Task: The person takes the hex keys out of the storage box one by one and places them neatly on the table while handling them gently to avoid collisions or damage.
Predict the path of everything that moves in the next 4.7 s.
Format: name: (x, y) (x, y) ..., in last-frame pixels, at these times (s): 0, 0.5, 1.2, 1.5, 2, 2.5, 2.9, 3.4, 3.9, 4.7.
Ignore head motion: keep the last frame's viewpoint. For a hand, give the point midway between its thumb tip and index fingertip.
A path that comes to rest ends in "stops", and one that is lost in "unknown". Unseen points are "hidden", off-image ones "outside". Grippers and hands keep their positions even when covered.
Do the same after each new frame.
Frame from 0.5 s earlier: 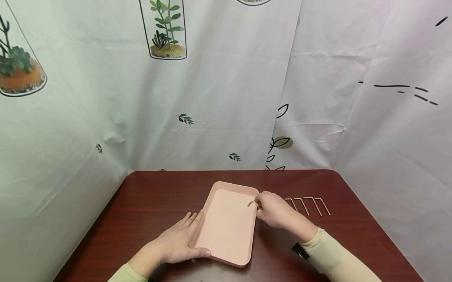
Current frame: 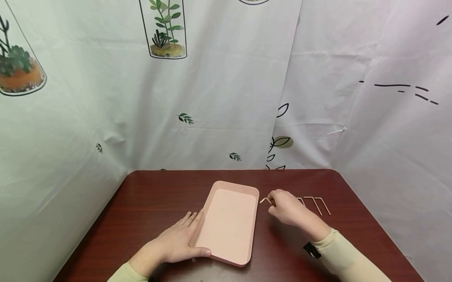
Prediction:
gold hex key: (269, 201) (279, 200) (296, 197) (304, 196) (316, 196) (325, 196) (330, 198) (333, 200) (331, 200) hidden
right hand: (271, 209) (283, 209) (297, 203) (305, 201) (317, 201) (328, 205) (335, 206) stops

